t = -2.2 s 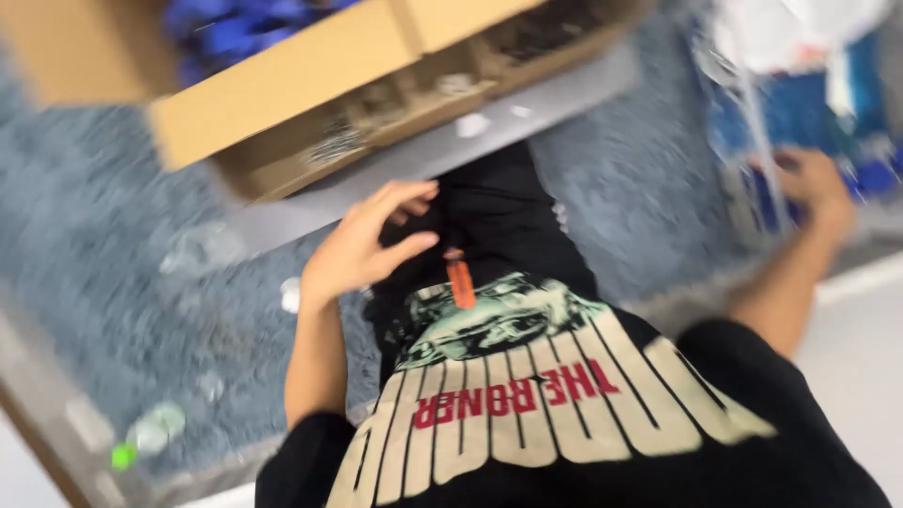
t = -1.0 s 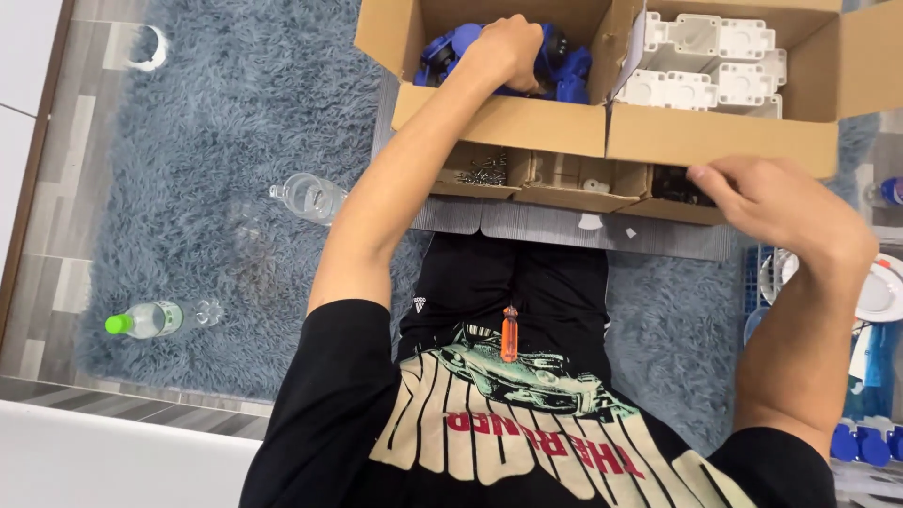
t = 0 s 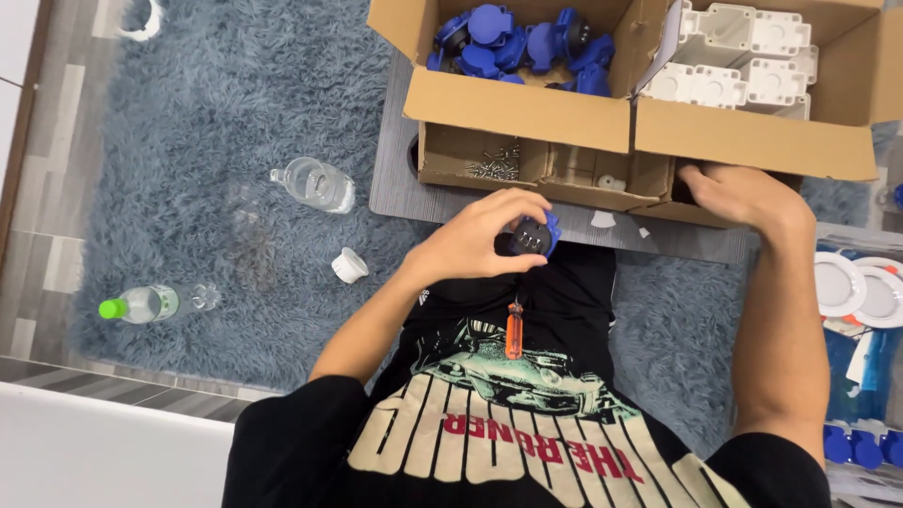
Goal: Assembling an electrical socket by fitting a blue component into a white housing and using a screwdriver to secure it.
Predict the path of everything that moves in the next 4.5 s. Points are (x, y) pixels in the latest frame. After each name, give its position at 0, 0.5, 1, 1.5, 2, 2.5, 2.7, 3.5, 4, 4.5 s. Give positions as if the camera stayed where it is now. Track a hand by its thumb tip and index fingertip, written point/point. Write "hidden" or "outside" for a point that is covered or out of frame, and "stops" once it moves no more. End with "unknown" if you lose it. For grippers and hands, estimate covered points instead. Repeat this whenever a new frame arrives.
blue socket component: (533, 236) (523, 221) (522, 220) (523, 219) (523, 219) (525, 215) (528, 212) (539, 213) stops
black rubber gasket: hidden hidden hidden (698, 179) (725, 199) (578, 233) (565, 234) (543, 221) (540, 215) (539, 210)
left hand: (537, 262)/(541, 223) (535, 239)/(528, 205) (537, 235)/(524, 203) (539, 235)/(524, 203) (537, 235)/(522, 204) (544, 239)/(524, 195) (534, 229)/(519, 192) (526, 230)/(534, 233) (525, 217)/(533, 219) (525, 218)/(532, 218)
right hand: (696, 178)/(703, 185) (699, 177)/(707, 164) (690, 183)/(700, 173) (717, 190)/(716, 158) (759, 203)/(753, 192) (609, 241)/(610, 228) (590, 241)/(591, 225) (559, 241)/(564, 223) (552, 228)/(555, 224) (552, 221)/(552, 219)

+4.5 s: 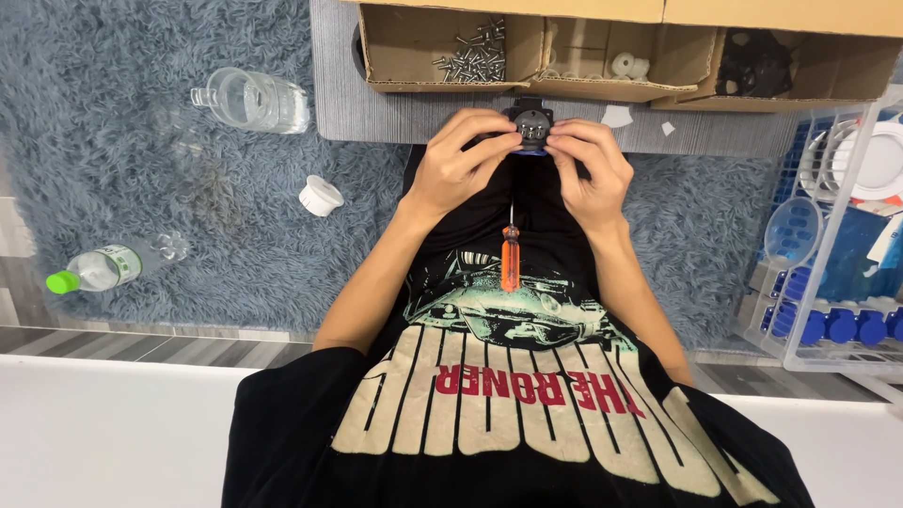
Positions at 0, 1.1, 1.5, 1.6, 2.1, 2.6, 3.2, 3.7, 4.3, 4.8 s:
blue socket component: (531, 127) (532, 135) (528, 135) (525, 125) (525, 125) (523, 130) (514, 146) (500, 156) (506, 153) (539, 196)
black rubber gasket: (531, 124) (532, 132) (528, 131) (525, 122) (524, 122) (523, 127) (518, 146) (504, 156) (512, 152) hidden
white socket housing: hidden hidden hidden hidden hidden hidden hidden outside (748, 103) (590, 181)
left hand: (513, 138)/(522, 136) (514, 160)/(518, 158) (521, 165)/(508, 139) (524, 159)/(509, 122) (521, 158)/(504, 100) (515, 162)/(504, 105) (516, 175)/(507, 118) (507, 189)/(490, 130) (500, 185)/(501, 121) (550, 229)/(547, 168)
right hand: (547, 137)/(548, 134) (548, 154)/(544, 154) (547, 155)/(547, 157) (545, 149)/(544, 152) (544, 153)/(543, 153) (541, 164)/(542, 158) outside outside (746, 160)/(840, 69) (556, 214)/(581, 151)

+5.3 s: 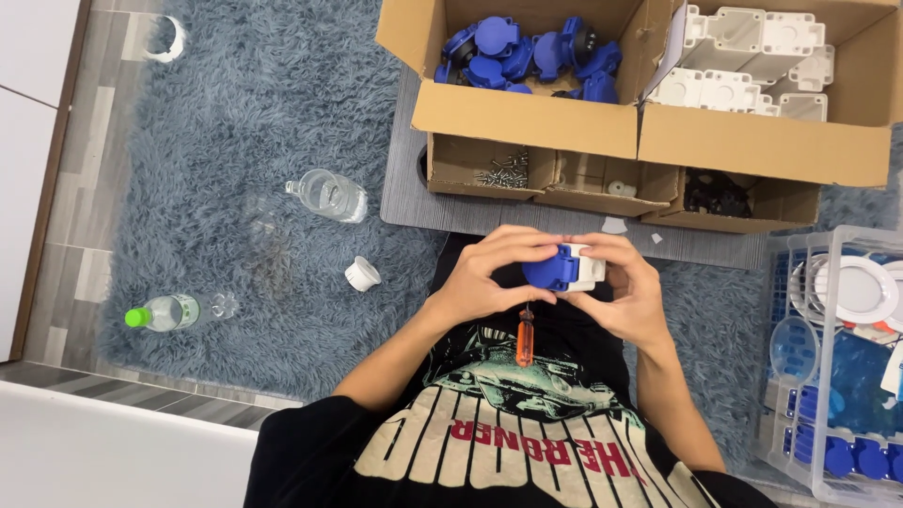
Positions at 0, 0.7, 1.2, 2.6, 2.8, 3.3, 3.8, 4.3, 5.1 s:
blue socket component: (550, 268) (536, 288) (523, 272) (502, 246) (500, 249) (505, 256) (506, 260) (522, 269) (544, 296)
white socket housing: (586, 268) (540, 267) (530, 255) (518, 240) (515, 244) (520, 252) (520, 251) (524, 252) (542, 271)
left hand: (555, 297)/(556, 249) (552, 311)/(552, 245) (540, 284)/(537, 233) (511, 252)/(516, 221) (509, 252)/(516, 222) (515, 252)/(522, 224) (518, 266)/(520, 229) (534, 281)/(529, 234) (556, 312)/(542, 241)
right hand: (559, 290)/(583, 252) (537, 300)/(561, 277) (543, 290)/(565, 254) (579, 169)/(593, 171) (585, 183)/(577, 167) (556, 267)/(559, 255) (553, 272)/(551, 255) (556, 275)/(554, 260) (572, 263)/(563, 254)

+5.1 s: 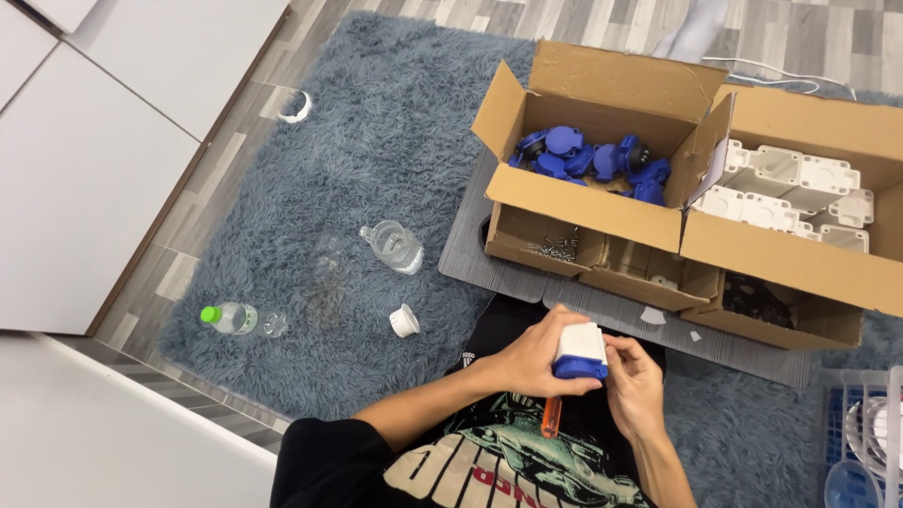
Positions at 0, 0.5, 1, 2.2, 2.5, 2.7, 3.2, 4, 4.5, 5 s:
blue socket component: (580, 368) (582, 378) (571, 337) (578, 297) stops
white socket housing: (581, 344) (583, 355) (572, 331) (570, 294) stops
orange-handled screwdriver: (552, 412) (552, 412) (553, 415) (682, 321) (604, 270) (598, 262) (671, 302) (705, 332) (702, 334) (696, 335)
small metal screw: hidden hidden hidden hidden hidden hidden (567, 240) (556, 274) (553, 273) (550, 280)
left hand: (590, 387)/(584, 318) (594, 391)/(587, 329) (578, 378)/(576, 313) (589, 321)/(570, 273) (589, 321)/(569, 273) (586, 323)/(569, 275) (562, 301)/(548, 272) (551, 279)/(553, 270) (544, 279)/(543, 268) (543, 287)/(543, 277)
right hand: (608, 352)/(601, 343) (609, 351)/(594, 353) (569, 403)/(551, 380) (671, 332)/(710, 314) (592, 272)/(609, 259) (584, 267)/(600, 252) (667, 314)/(702, 302) (722, 350)/(751, 333) (723, 355)/(753, 335) (702, 358)/(746, 339)

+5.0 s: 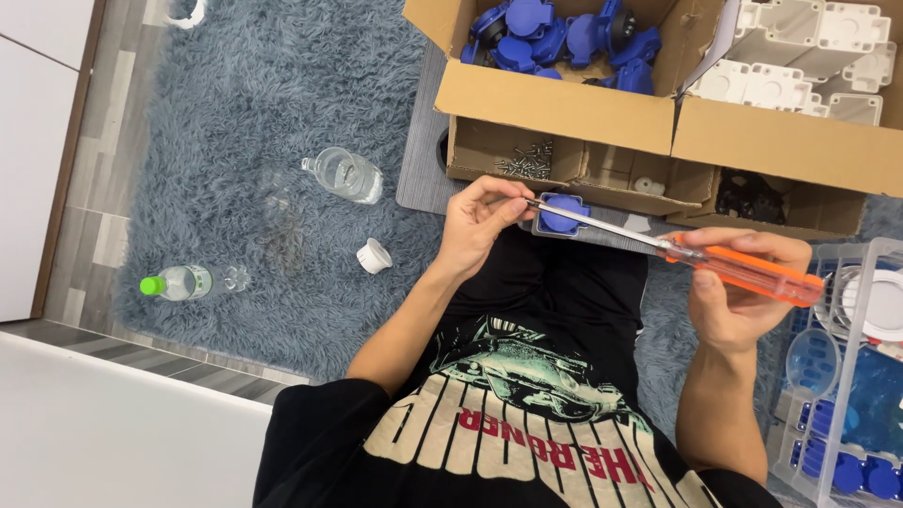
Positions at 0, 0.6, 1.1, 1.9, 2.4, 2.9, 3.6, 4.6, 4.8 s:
blue socket component: (562, 213) (562, 213) (562, 213) (562, 213) (562, 213) (562, 213) (562, 213) (560, 233) (561, 231)
white socket housing: (559, 217) (559, 217) (559, 217) (559, 217) (559, 217) (559, 217) (559, 217) (555, 239) (557, 237)
orange-handled screwdriver: (698, 255) (778, 274) (761, 268) (750, 262) (734, 213) (682, 175) (638, 178) stops
small metal screw: (526, 200) (558, 274) (555, 273) (550, 263) (569, 192) (563, 184) hidden hidden hidden
left hand: (519, 208)/(519, 196) (551, 303)/(573, 287) (551, 252)/(554, 241) (500, 251)/(508, 237) (497, 290)/(509, 276) (497, 297)/(512, 282) (544, 224)/(560, 207) (565, 268)/(548, 222) (574, 261)/(559, 220)
right hand: (699, 271)/(751, 247) (801, 284)/(875, 237) (788, 277)/(868, 229) (773, 266)/(865, 223) (750, 218)/(876, 226) (669, 179)/(770, 146) (611, 189)/(678, 129) (614, 177)/(654, 119) (594, 169)/(668, 113)

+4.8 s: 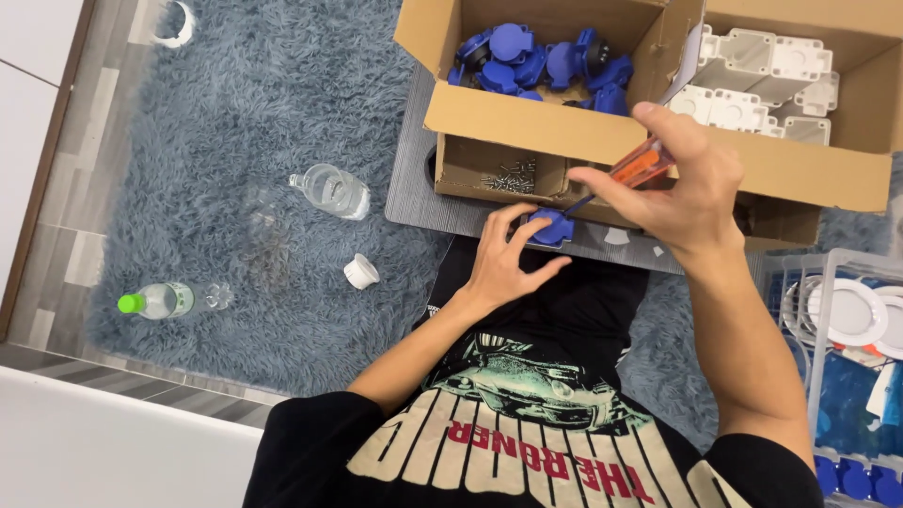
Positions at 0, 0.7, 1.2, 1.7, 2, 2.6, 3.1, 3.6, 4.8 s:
orange-handled screwdriver: (625, 174) (620, 181) (633, 181) (624, 184) (621, 185) (623, 190) (626, 198) (626, 196) (655, 184)
right hand: (580, 164)/(647, 107) (598, 185)/(628, 128) (644, 197)/(637, 120) (581, 180)/(630, 124) (610, 189)/(623, 118) (585, 189)/(628, 131) (645, 220)/(624, 141) (583, 186)/(626, 138) (647, 193)/(693, 147)

